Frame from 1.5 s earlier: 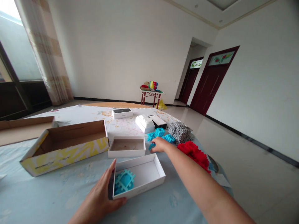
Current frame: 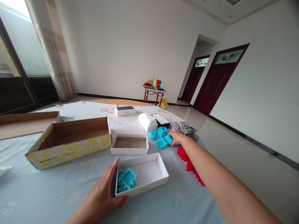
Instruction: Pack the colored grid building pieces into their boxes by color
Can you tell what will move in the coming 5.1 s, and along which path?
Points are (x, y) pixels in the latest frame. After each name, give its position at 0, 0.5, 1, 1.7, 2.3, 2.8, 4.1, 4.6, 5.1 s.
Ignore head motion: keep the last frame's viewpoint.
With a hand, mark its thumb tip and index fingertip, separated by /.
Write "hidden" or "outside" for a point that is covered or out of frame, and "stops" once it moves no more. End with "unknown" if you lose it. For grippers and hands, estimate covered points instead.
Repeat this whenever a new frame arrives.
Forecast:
blue open-frame grid piece stack: (169, 139) (168, 140) (162, 150) (144, 177) (147, 176) (146, 176) (139, 177) (145, 173) (145, 174)

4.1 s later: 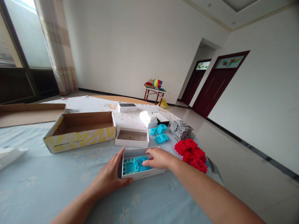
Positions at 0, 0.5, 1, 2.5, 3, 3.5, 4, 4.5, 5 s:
small blue grid piece stack: (161, 138) (161, 138) (161, 138) (159, 138) (158, 140) (158, 140) (156, 140) (161, 129) (161, 140)
right hand: (144, 166)/(146, 155) (150, 159)/(146, 153) (150, 151)/(150, 154) (157, 141)/(160, 135) (158, 141)/(159, 135) (160, 143)/(159, 133) (160, 148)/(152, 141) (161, 135)/(158, 125) (167, 145)/(159, 131)

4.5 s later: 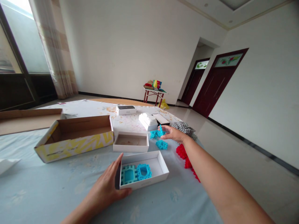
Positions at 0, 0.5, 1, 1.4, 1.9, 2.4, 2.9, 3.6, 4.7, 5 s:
small blue grid piece stack: (161, 133) (161, 143) (162, 145) (163, 144) (163, 143) (162, 143) (155, 150) (143, 171) stops
right hand: (162, 139)/(158, 128) (168, 149)/(159, 134) (162, 140)/(163, 137) (165, 143)/(164, 142) (166, 140)/(167, 142) (164, 145)/(163, 139) (155, 160)/(147, 140) (147, 171)/(136, 164) (166, 156)/(160, 143) (159, 145)/(165, 141)

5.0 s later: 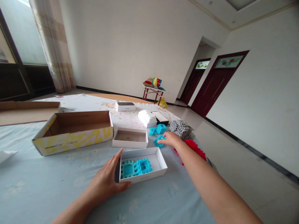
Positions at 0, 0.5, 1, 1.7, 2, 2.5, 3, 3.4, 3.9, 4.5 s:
blue window grid piece stack: (160, 142) (158, 141) (158, 142) (158, 142) (157, 141) (157, 135) (131, 167) (130, 169) stops
right hand: (158, 142)/(163, 139) (157, 147)/(159, 139) (158, 147)/(158, 138) (158, 146)/(159, 138) (156, 146)/(158, 137) (156, 141)/(157, 132) (135, 178)/(122, 157) (138, 173)/(134, 152) (129, 184)/(127, 164) (135, 167)/(132, 153)

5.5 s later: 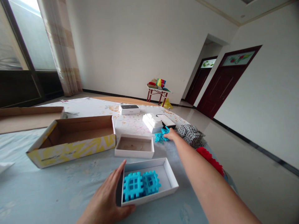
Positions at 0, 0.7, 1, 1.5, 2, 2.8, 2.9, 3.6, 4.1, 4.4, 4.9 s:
thick blue grid piece stack: (165, 133) (164, 134) (163, 136) (165, 139) (166, 151) (167, 152) (167, 153) (164, 178) (164, 181) stops
left hand: (123, 203)/(123, 163) (124, 202)/(124, 162) (124, 201)/(124, 162) (127, 201)/(125, 162) (128, 199)/(125, 162) (120, 200)/(122, 161) (121, 199)/(122, 161) (124, 200)/(123, 162) (124, 200)/(123, 162) (140, 211)/(147, 174) (147, 210)/(150, 196)
right hand: (164, 137)/(168, 132) (162, 137)/(165, 132) (163, 140)/(165, 131) (167, 145)/(166, 134) (166, 162)/(161, 144) (168, 163)/(163, 145) (167, 163)/(163, 146) (166, 196)/(155, 163) (165, 186)/(155, 168) (164, 189)/(155, 176) (162, 194)/(153, 178)

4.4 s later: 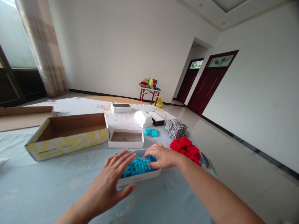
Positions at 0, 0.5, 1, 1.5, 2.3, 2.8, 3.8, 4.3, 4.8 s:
blue solid-center grid piece: (155, 133) (155, 133) (155, 133) (155, 133) (153, 132) (153, 134) (151, 146) (150, 159) (140, 164)
left hand: (130, 182)/(136, 156) (135, 181)/(138, 172) (136, 181)/(139, 170) (136, 181)/(139, 170) (138, 181)/(141, 171) (105, 156)/(114, 150) (99, 152)/(109, 154) stops
right hand: (150, 167)/(144, 160) (149, 172)/(141, 161) (148, 169)/(142, 163) (144, 171)/(144, 164) (155, 135)/(151, 129) (152, 136)/(153, 134) (154, 156)/(148, 140) (155, 168)/(145, 152) (140, 177)/(133, 157)

